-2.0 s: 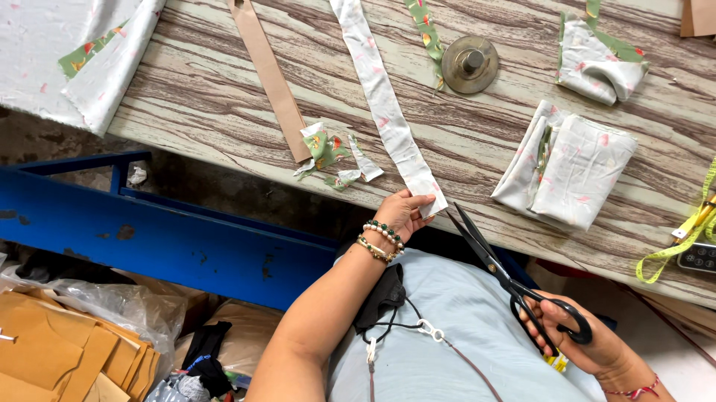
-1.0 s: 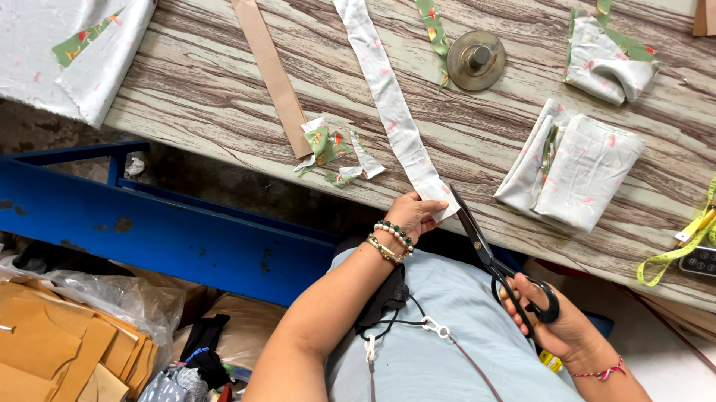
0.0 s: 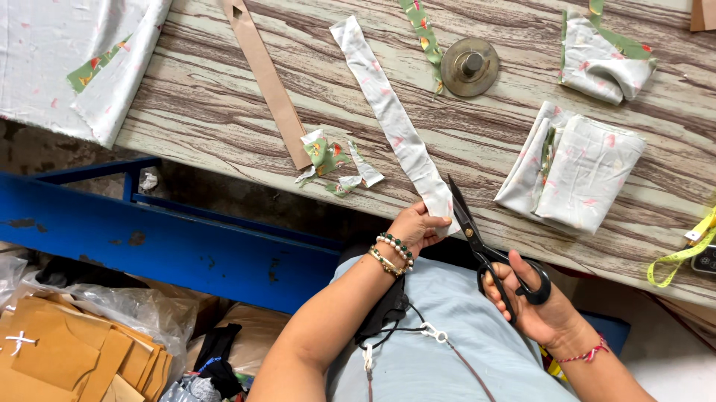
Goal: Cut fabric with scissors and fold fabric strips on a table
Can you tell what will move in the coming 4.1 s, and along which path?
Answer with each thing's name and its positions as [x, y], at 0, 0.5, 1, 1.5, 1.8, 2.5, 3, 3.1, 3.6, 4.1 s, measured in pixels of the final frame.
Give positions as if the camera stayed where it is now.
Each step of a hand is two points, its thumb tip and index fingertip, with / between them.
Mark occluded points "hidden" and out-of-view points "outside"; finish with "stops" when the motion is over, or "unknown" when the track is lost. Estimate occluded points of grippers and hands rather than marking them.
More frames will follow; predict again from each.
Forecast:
black tailor's scissors: [479, 248] [481, 237] [475, 232] [469, 225] [465, 216] [454, 203] [447, 188] [446, 187] [441, 171] [435, 153]
long white fabric strip: [396, 126] [404, 131] [410, 134] [419, 142] [420, 146] [416, 157] [418, 159] [417, 158] [419, 163] [416, 166]
left hand: [451, 221]/[447, 205] [451, 226]/[446, 211] [457, 233]/[450, 215] [451, 242]/[447, 223] [453, 246]/[450, 227] [455, 257]/[453, 240] [455, 262]/[454, 247] [454, 264]/[455, 249] [454, 269]/[455, 255] [454, 272]/[452, 259]
right hand: [512, 251]/[490, 285] [502, 247]/[487, 274] [494, 239]/[478, 262] [485, 234]/[476, 255] [484, 223]/[471, 246] [466, 212]/[461, 233] [462, 193]/[451, 218] [458, 194]/[452, 217] [457, 172]/[447, 199] [448, 156]/[442, 184]

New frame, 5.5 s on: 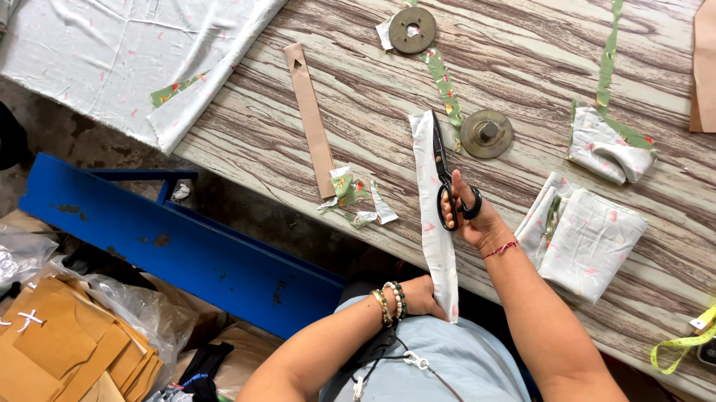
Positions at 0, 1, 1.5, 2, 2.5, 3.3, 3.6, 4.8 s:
black tailor's scissors: [445, 178] [475, 166] [480, 175] stops
long white fabric strip: [432, 216] [432, 214] [426, 187] [426, 188] [432, 211] [431, 191] [430, 191] hidden
folded white fabric bundle: [583, 237] [583, 237] [583, 237] [583, 237] [583, 237] [571, 242] [600, 250] [578, 241]
left hand: [459, 321]/[455, 311] [457, 301]/[462, 282] [436, 174]/[433, 165] [415, 182]/[409, 175] [414, 221]/[430, 222] [435, 212]/[412, 187] [437, 211]/[413, 207] [534, 236]/[525, 220]
right hand: [458, 169]/[444, 199] [474, 216]/[484, 187] [427, 225]/[430, 218] [424, 232]/[435, 215] [440, 231]/[447, 213] [558, 275]/[571, 255] [653, 298]/[669, 298] [589, 269]/[633, 263]

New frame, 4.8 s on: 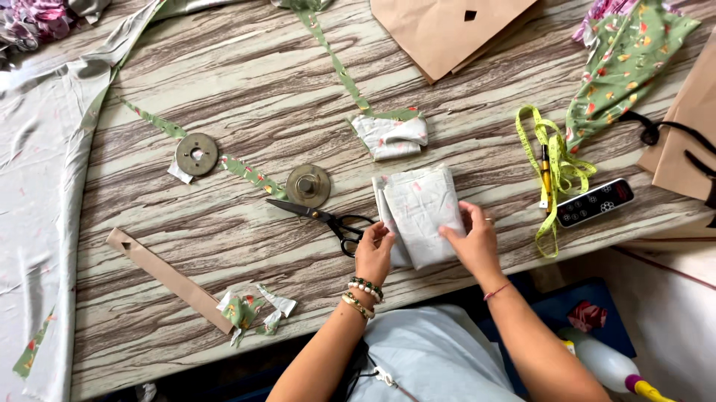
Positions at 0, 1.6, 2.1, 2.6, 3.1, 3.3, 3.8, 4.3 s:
folded white fabric bundle: [420, 216] outside outside [477, 85] [438, 183] [434, 190] [430, 196] [471, 178]
right hand: [443, 229]/[461, 204] outside outside [512, 83]/[499, 78] [438, 215]/[443, 182] [435, 214]/[431, 184] [454, 188]/[445, 172] [521, 157]/[519, 146]

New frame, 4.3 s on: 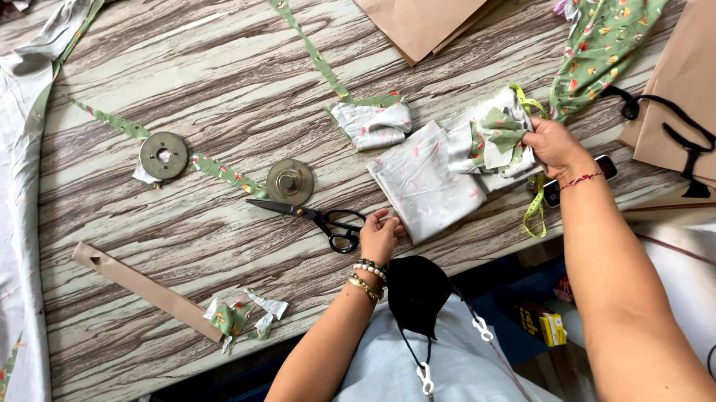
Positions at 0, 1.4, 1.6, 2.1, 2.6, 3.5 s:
folded white fabric bundle: [461, 163] [485, 149] [485, 151] [471, 157] [570, 134] [464, 211]
white cut fabric piece: [423, 184] [436, 169] [428, 147] [369, 140] [435, 212] hidden
left hand: [399, 219]/[390, 212] [429, 152]/[420, 163] [432, 135]/[421, 146] [389, 155]/[373, 163] [503, 238]/[497, 237] [394, 211]/[388, 209]
right hand: [511, 140]/[508, 127] [513, 140]/[508, 129] [512, 136]/[509, 128] [514, 158]/[509, 139] [594, 145]/[596, 115] [475, 235]/[485, 219]

